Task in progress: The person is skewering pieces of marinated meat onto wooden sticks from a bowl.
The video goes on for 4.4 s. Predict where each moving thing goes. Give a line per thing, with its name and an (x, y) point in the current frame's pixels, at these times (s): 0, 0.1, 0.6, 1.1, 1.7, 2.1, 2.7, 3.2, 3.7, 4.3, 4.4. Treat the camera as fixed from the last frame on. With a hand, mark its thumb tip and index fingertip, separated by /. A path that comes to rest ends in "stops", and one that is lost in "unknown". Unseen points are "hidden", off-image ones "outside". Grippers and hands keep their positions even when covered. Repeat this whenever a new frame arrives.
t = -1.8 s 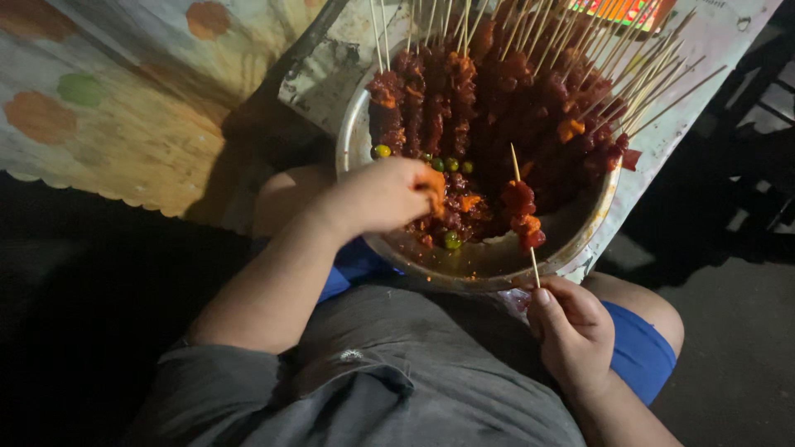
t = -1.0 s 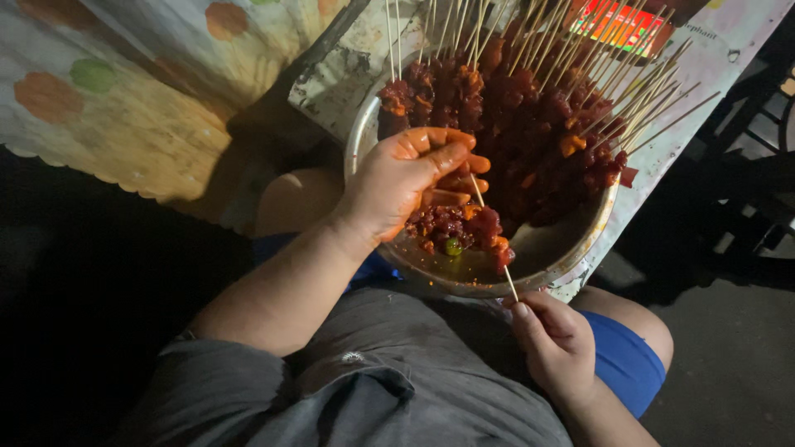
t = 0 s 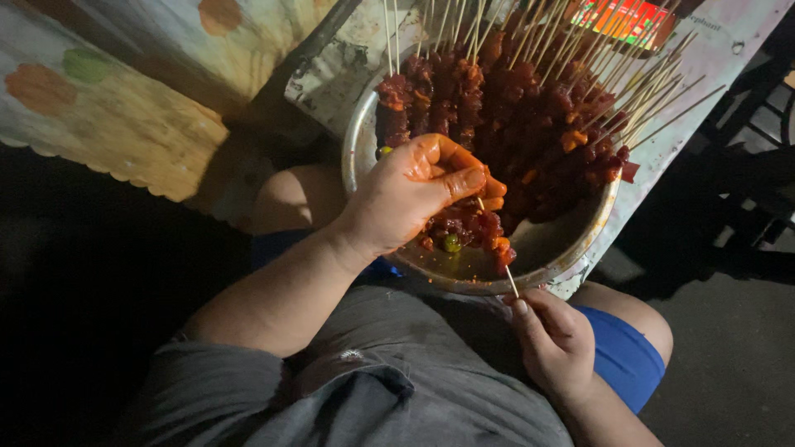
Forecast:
wooden skewer with meat: (494, 237) (496, 237) (511, 227) (514, 229) (513, 230) (500, 226) stops
small red meat piece: (476, 186) (490, 213) (502, 192) (504, 194) (502, 199) (491, 201) (493, 202) (494, 203) (487, 207) hidden hidden
orange fatty meat piece: hidden hidden hidden hidden (484, 178) (475, 160) (492, 190) (485, 179) (480, 185) (489, 191) (490, 191)
left hand: (473, 173)/(482, 175) (492, 194)/(499, 196) (434, 220)/(438, 220) (420, 239)/(434, 232) (475, 183)/(498, 172) (455, 142)/(483, 141) (488, 183)/(503, 184) (466, 161)/(480, 146) (470, 161)/(476, 130) (490, 181)/(499, 152) (486, 180)/(490, 142)
right hand: (518, 308)/(508, 303) (519, 308)/(511, 302) (531, 303)/(522, 297) (533, 303)/(524, 297) (535, 307)/(523, 302) (526, 304)/(517, 298) stops

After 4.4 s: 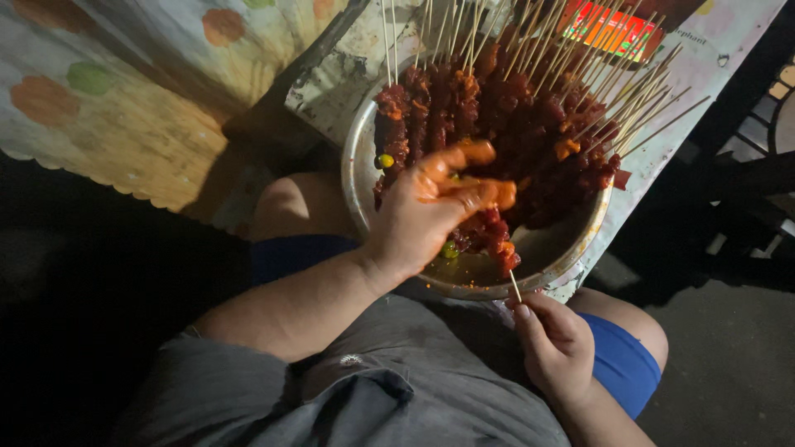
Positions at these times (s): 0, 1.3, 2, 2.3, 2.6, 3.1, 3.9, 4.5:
wooden skewer with meat: (498, 235) (494, 228) (529, 215) (533, 218) (529, 220) (525, 221) (480, 237) (483, 237)
orange fatty meat piece: (486, 196) (485, 185) (526, 190) (529, 194) (525, 196) (520, 198) (470, 216) (474, 218)
dark red meat chunk: hidden hidden hidden hidden hidden hidden (425, 135) (438, 151)
left hand: (482, 185)/(485, 149) (472, 165)/(499, 163) (458, 180)/(455, 161) (410, 198)/(419, 197) (408, 213)/(417, 208) (407, 190)/(415, 181) (431, 144)/(441, 127) (451, 164)/(461, 140)
right hand: (522, 311)/(515, 303) (510, 306)/(505, 302) (537, 298)/(531, 289) (538, 298)/(531, 290) (537, 299)/(529, 292) (534, 301)/(527, 292) (511, 311)/(502, 304) (509, 311)/(501, 303)

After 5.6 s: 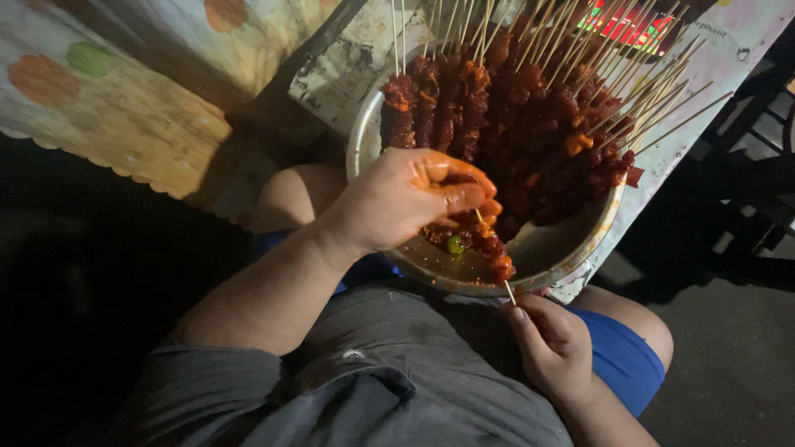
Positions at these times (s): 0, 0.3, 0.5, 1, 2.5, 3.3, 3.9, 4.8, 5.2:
wooden skewer with meat: (491, 241) (500, 237) (496, 238) (500, 238) (561, 217) (540, 220) (520, 224) (531, 222) (534, 221)
orange fatty meat piece: (484, 231) (494, 220) (490, 223) (497, 227) (561, 201) (537, 201) (515, 207) (527, 205) (531, 204)
dark red meat chunk: (467, 189) (482, 178) (479, 187) (489, 197) (561, 180) (534, 181) (509, 189) (523, 186) (527, 186)
left hand: (475, 182)/(490, 180) (464, 153)/(498, 165) (464, 159)/(491, 162) (478, 178)/(504, 176) (458, 230)/(457, 223) (452, 178)/(472, 150) (459, 165)/(467, 152) (444, 207)/(474, 191) (458, 196)/(472, 178)
right hand: (516, 314)/(509, 306) (522, 312)/(513, 306) (518, 310)/(509, 304) (519, 313)/(512, 305) (564, 302)/(553, 294) (550, 301)/(540, 296) (538, 304)/(529, 299) (547, 304)/(537, 298) (548, 304)/(538, 298)

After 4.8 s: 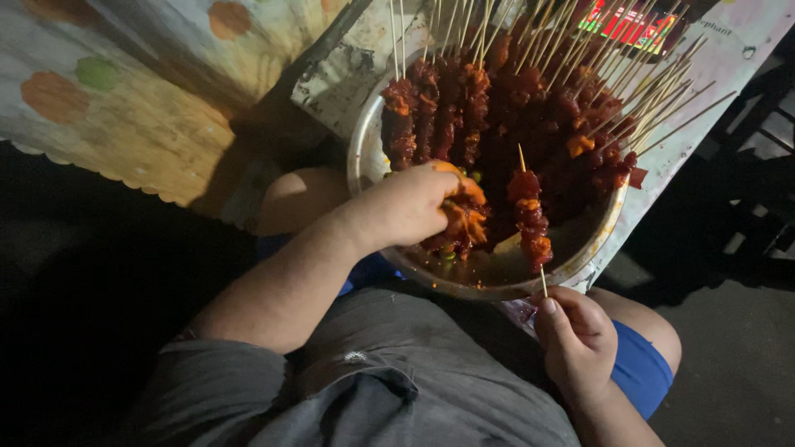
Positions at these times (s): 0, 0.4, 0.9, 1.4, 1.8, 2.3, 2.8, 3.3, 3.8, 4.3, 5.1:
wooden skewer with meat: (533, 222) (536, 221) (533, 220) (544, 220) (530, 222) (502, 231) (502, 232) (500, 233) (502, 238) (504, 229) (499, 222)
orange fatty meat piece: (529, 205) (533, 204) (529, 203) (541, 201) (526, 206) (497, 220) (498, 222) (499, 229) (499, 222) (500, 216) (494, 209)
dark red meat chunk: (524, 186) (529, 185) (525, 185) (538, 183) (521, 188) (490, 203) (491, 205) (492, 214) hidden hidden hidden
flat red meat piece: hidden hidden hidden hidden (457, 158) (470, 150) (472, 162) (479, 183) (485, 202) (486, 180) (479, 170)
left hand: (445, 208)/(474, 192) (458, 198)/(472, 179) (396, 194)/(397, 192) (395, 206)/(399, 201) (456, 149)/(472, 136) (457, 133)/(471, 135) (464, 144)/(474, 139) (475, 172)/(483, 167) (486, 193)/(490, 183) (486, 176)/(492, 163) (477, 172)/(478, 156)
right hand: (550, 305)/(540, 299) (551, 305)/(541, 299) (550, 305)/(539, 300) (557, 303)/(546, 298) (549, 305)/(540, 300) (534, 313)/(523, 309) (531, 311)/(520, 307) (529, 313)/(519, 311) (528, 318)/(519, 311) (529, 308)/(520, 306) (525, 311)/(515, 306)

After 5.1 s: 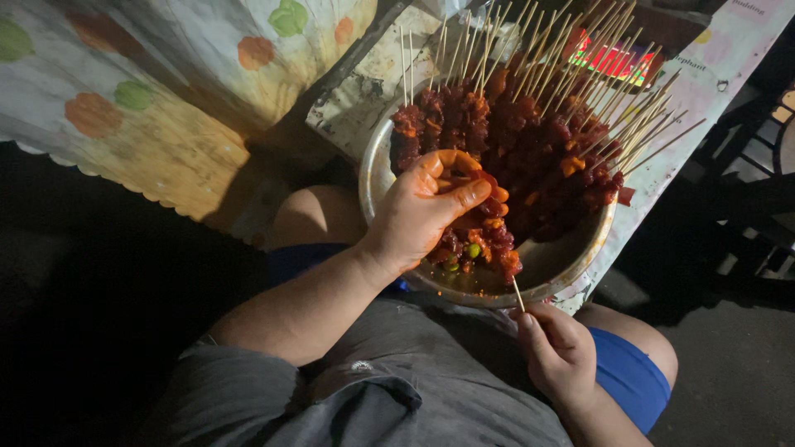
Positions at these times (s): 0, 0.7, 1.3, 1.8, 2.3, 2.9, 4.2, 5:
wooden skewer with meat: (499, 236) (502, 237) (516, 228) (513, 227) (513, 225) (509, 224) (510, 222) (505, 235)
orange fatty meat piece: (494, 223) (497, 226) (512, 208) (510, 210) (510, 205) (508, 206) (506, 201) (499, 213)
flat red meat piece: (482, 185) (486, 187) (507, 172) (507, 171) (507, 165) (507, 165) (502, 162) (493, 175)
left hand: (480, 186)/(481, 172) (485, 187)/(484, 172) (530, 243)/(540, 238) (527, 258)/(535, 254) (524, 245)/(538, 257) (519, 249)/(535, 259) (525, 250)/(541, 254) (509, 230)/(520, 217)

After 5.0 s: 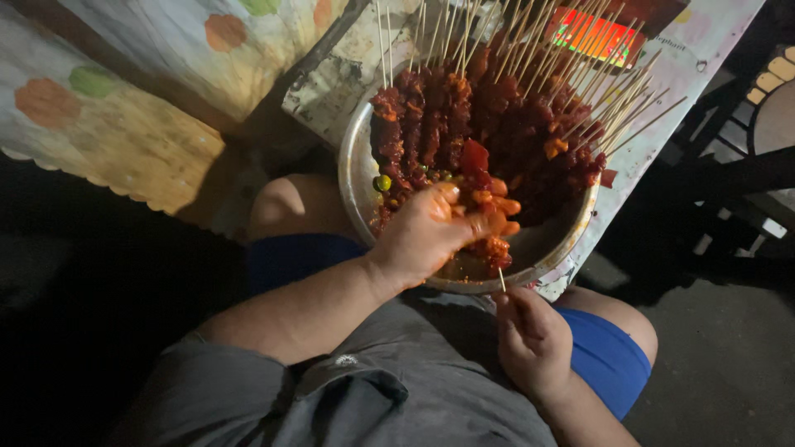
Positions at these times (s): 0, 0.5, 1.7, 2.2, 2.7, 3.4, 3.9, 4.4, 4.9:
wooden skewer with meat: (488, 219) (510, 210) (591, 177) (591, 189) stops
bare wooden skewer: hidden hidden hidden hidden hidden (787, 135) (709, 207) (485, 225) (488, 218)
orange fatty meat piece: (482, 196) (504, 191) hidden hidden hidden hidden hidden hidden hidden
flat red meat piece: (475, 158) (492, 154) hidden hidden hidden hidden hidden hidden hidden
left hand: (491, 213)/(503, 200) (431, 148)/(431, 123) (459, 240)/(463, 227) (471, 237)/(467, 227) (473, 236)/(467, 226) (470, 237)/(469, 227) (462, 246)/(468, 228) (458, 247)/(465, 227) (466, 216)/(462, 210)
right hand: (500, 301)/(499, 292) (535, 308)/(540, 281) (623, 151)/(630, 165) (606, 179)/(608, 168) (602, 153)/(604, 163) (773, 134)/(782, 127) (674, 258)/(668, 225) (500, 305)/(485, 283) (492, 291)/(485, 276)

